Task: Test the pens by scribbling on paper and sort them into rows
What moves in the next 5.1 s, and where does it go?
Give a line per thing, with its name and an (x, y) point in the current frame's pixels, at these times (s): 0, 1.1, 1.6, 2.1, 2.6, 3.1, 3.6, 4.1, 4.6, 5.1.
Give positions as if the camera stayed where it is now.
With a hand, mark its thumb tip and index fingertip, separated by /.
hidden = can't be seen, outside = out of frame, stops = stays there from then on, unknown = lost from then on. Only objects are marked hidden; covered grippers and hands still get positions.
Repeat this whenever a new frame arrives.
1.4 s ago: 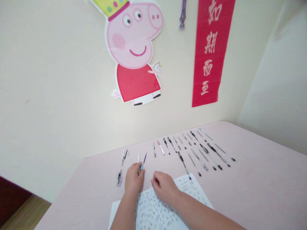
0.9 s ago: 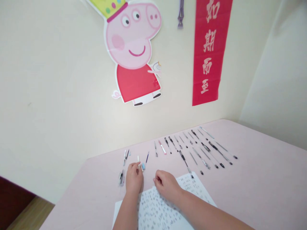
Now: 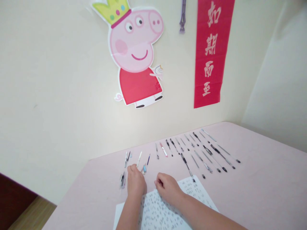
white pen: (139, 160) (150, 166) (153, 169) (149, 166) (148, 167) (149, 167) (154, 169) (154, 170) (137, 164) (144, 167)
dark blue ink refill: (148, 160) (150, 161) (165, 165) (168, 164) (170, 162) (170, 161) hidden hidden hidden hidden
left hand: (135, 172)/(138, 167) (145, 173)/(145, 173) (156, 174)/(157, 177) (147, 169)/(148, 175) (145, 170)/(148, 172) (145, 170)/(148, 172) (148, 172)/(152, 166) (149, 174)/(154, 167) (135, 172)/(138, 167) (143, 173)/(143, 171)
right hand: (158, 182)/(159, 186) (158, 182)/(158, 186) (166, 163)/(164, 164) (171, 159)/(169, 163) (174, 158)/(173, 160) (173, 158)/(172, 161) (161, 166)/(158, 170) (157, 171)/(154, 166) (157, 173)/(155, 166) (157, 173)/(155, 167)

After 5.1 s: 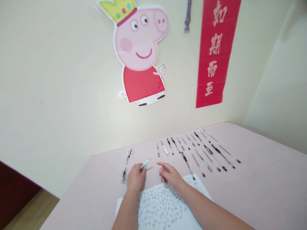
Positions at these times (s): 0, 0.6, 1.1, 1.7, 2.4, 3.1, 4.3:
white pen: (145, 164) (145, 162) (152, 164) (154, 163) (157, 165) stops
left hand: (144, 169)/(144, 167) (153, 165)/(150, 159) (161, 168)/(157, 159) (155, 166)/(157, 165) (155, 168)/(158, 167) (156, 168)/(159, 168) (157, 169)/(159, 169)
right hand: (158, 170)/(156, 164) (159, 169)/(158, 168) (159, 170)/(160, 172) (165, 160)/(166, 162) (164, 162)/(165, 161) (163, 163)/(163, 162) (162, 164)/(161, 163)

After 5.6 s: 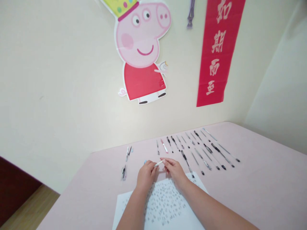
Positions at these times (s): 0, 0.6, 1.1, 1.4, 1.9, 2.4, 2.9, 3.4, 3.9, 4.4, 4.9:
white pen: (159, 164) (159, 164) (159, 163) (160, 164) (159, 164) (159, 163) (161, 164) (177, 167) (196, 207) (194, 212) (194, 211)
left hand: (157, 166)/(159, 168) (157, 167)/(159, 168) (158, 166)/(162, 165) (158, 166)/(161, 166) (157, 166)/(158, 168) (159, 165)/(160, 169) (161, 167)/(162, 173) (162, 168)/(164, 173) (162, 171)/(165, 171) stops
right hand: (162, 160)/(160, 159) (162, 160)/(160, 163) (163, 160)/(161, 162) (163, 159)/(160, 159) (162, 160)/(160, 159) (163, 166)/(157, 156) (165, 166)/(159, 156) (164, 165)/(163, 169) (182, 214)/(179, 214) (185, 220)/(183, 223) (186, 219)/(184, 222)

